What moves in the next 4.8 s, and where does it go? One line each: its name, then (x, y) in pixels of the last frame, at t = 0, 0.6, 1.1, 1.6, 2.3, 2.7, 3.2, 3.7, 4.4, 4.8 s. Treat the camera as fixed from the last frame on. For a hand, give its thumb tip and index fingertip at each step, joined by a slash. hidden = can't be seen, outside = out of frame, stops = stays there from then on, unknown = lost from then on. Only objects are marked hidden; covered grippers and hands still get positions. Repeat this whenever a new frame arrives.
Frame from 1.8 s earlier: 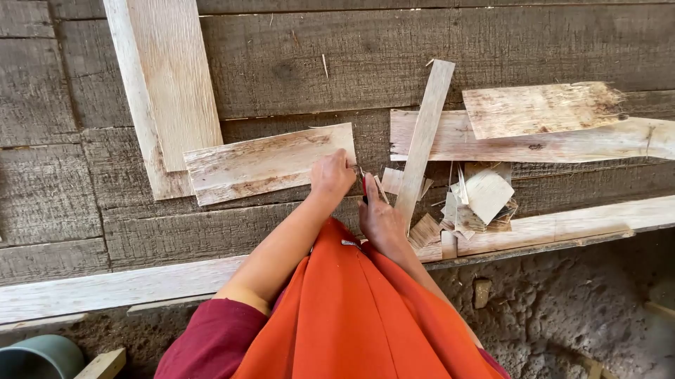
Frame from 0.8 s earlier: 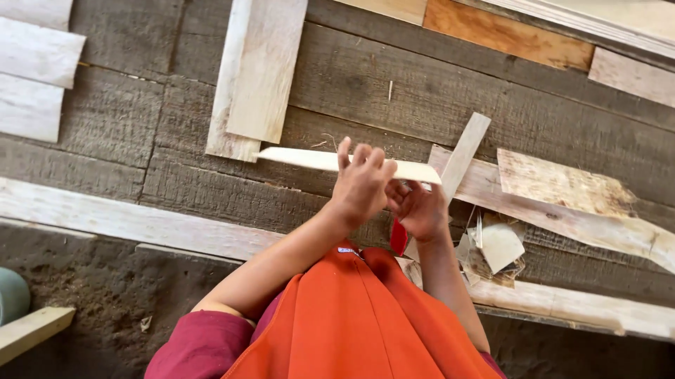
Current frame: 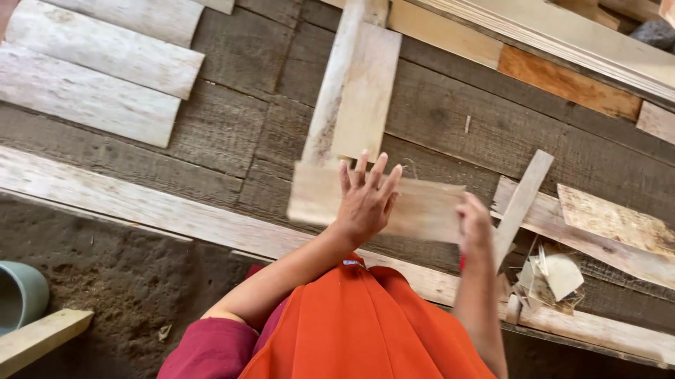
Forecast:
short veneer piece with brown stains: (378, 203) (307, 167) (316, 178) stops
short tan veneer piece with fine grain: (367, 93) (367, 93) (384, 111) (398, 116) (416, 120) (416, 123) (415, 119) (340, 163) stops
long speckled veneer piece with a dark knot: (335, 74) (335, 74) (351, 75) (358, 71) outside (323, 17) (351, 32) outside (329, 70) (328, 77)
left hand: (396, 194)/(398, 169) (301, 179)/(296, 147) (324, 144)/(320, 115) (328, 137)/(318, 119) (319, 95)/(307, 78) (337, 125)/(327, 110) (342, 119)/(333, 104) (378, 90)/(362, 72) (330, 75)/(332, 71) (337, 123)/(346, 123)
right hand: (459, 212)/(452, 207) (348, 157)/(385, 145) (379, 167)/(389, 163) (356, 152)/(367, 137) (394, 160)/(416, 137) (403, 157)/(406, 144) (400, 153)/(441, 119) (400, 136)/(401, 130) (431, 95)/(430, 100) (426, 113)/(430, 97)

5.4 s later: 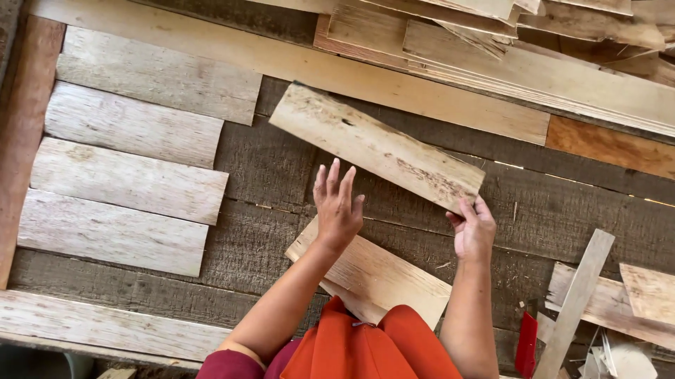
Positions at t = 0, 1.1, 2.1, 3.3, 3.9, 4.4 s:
long speckled veneer piece with a dark knot: (377, 147) (399, 162) (399, 162) (373, 140) (369, 139) (363, 133)
red utility knife: (526, 342) (526, 342) (509, 271) (407, 170) (402, 168) (393, 159)
left hand: (362, 198)/(354, 169) (472, 342)/(496, 316) (480, 319)/(509, 282) (382, 172)/(370, 133) (380, 170)/(386, 122) (379, 165)/(380, 117)
right hand: (465, 201)/(471, 192) (490, 315)/(495, 301) (510, 282)/(513, 263) (401, 182)/(412, 166) (396, 175)/(407, 160) (387, 167)/(398, 153)

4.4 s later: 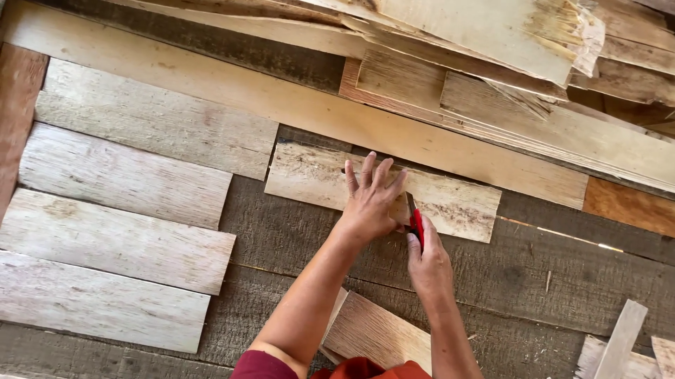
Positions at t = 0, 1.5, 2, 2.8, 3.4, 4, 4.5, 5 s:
red utility knife: (416, 224) (414, 221) (418, 223) (471, 218) (467, 222) (457, 232) (392, 305) (405, 325)
left hand: (398, 228)/(403, 176) (387, 216)/(375, 180) (390, 216)/(379, 177) (389, 212)/(380, 176) (388, 213)/(380, 175) (386, 215)/(376, 178) (346, 291)/(346, 276) (362, 329)/(355, 304)
right hand: (410, 237)/(421, 218) (410, 232)/(422, 212) (413, 233)/(425, 214) (464, 234)/(478, 221) (458, 236)/(475, 223) (441, 245)/(458, 233) (394, 317)/(396, 297) (394, 344)/(403, 324)

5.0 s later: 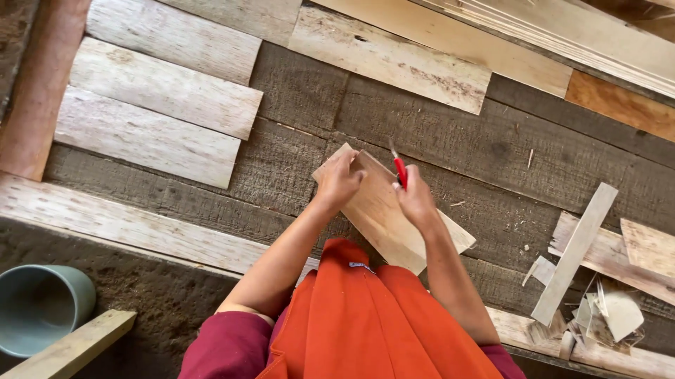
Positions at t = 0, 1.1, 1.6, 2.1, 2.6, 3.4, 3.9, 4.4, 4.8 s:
short tan veneer piece with fine grain: (378, 211) (359, 123) (363, 121) (430, 107) (362, 116) (361, 117) (345, 106) (343, 97) (344, 98)
red utility knife: (401, 172) (390, 135) (387, 108) (424, 140) (372, 130) (387, 121) (371, 108) (368, 98) (368, 98)
left hand: (364, 175)/(358, 156) (339, 151)/(353, 113) (330, 139)/(324, 89) (345, 111)/(318, 81) (305, 104)/(300, 68) (358, 138)/(342, 100) (345, 127)/(325, 88) (343, 121)/(323, 82) (317, 105)/(307, 84)
right hand: (391, 192)/(400, 179) (377, 147)/(393, 124) (382, 122)/(389, 116) (408, 127)/(424, 126) (363, 136)/(376, 124) (386, 125)/(391, 117) (370, 111)/(376, 102) (366, 103)/(372, 94) (367, 102)/(372, 93)

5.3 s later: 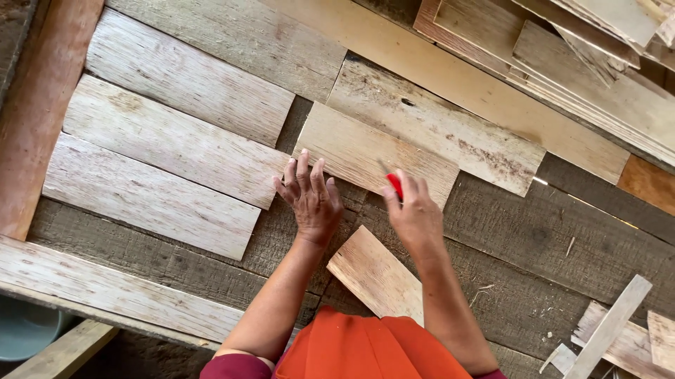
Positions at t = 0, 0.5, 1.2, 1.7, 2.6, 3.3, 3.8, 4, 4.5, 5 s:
short tan veneer piece with fine grain: (377, 159) (379, 160) (379, 159) (376, 155) (374, 154) (367, 152) (360, 149) stops
red utility knife: (394, 184) (354, 175) (348, 165) (345, 162) (343, 161) (337, 157) (332, 153) (330, 152) (329, 153) (395, 167)
left hand: (330, 179)/(322, 160) (326, 183)/(301, 152) (329, 181)/(302, 149) (330, 179)/(302, 146) (329, 179)/(303, 146) (329, 180)/(302, 149) (330, 181)/(303, 150) (330, 181)/(303, 150) (330, 181)/(302, 150) (340, 147)/(332, 114)
right hand: (386, 186)/(400, 172) (345, 183)/(360, 156) (349, 170)/(353, 157) (343, 167)/(347, 155) (344, 165)/(346, 155) (335, 161)/(338, 151) (328, 154)/(331, 147) (327, 153)/(330, 148) (323, 156)/(327, 144) (374, 183)/(401, 143)

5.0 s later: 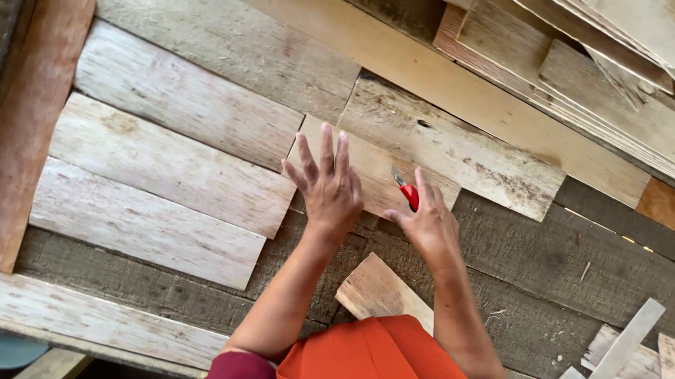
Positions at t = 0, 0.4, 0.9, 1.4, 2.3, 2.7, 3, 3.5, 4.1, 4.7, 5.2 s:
red utility knife: (409, 195) (411, 198) (410, 198) (408, 199) (383, 151) (368, 143) (369, 142) (393, 147) (436, 169) (451, 182) (417, 194)
left hand: (351, 172)/(344, 137) (363, 154)/(345, 122) (363, 157)/(346, 125) (363, 158)/(345, 127) (361, 155)/(348, 125) (360, 156)/(350, 126) (361, 157)/(350, 127) (359, 158)/(358, 128) (360, 160)/(360, 131) (356, 161)/(357, 133) (356, 165)/(359, 132)
right hand: (387, 211)/(417, 168) (395, 222)/(423, 167) (392, 222)/(422, 168) (392, 220)/(421, 168) (382, 160)/(386, 151) (370, 150)/(372, 143) (370, 151)/(373, 140) (393, 157)/(397, 147) (438, 177)/(438, 168) (449, 183)/(449, 174) (417, 199)/(418, 182)

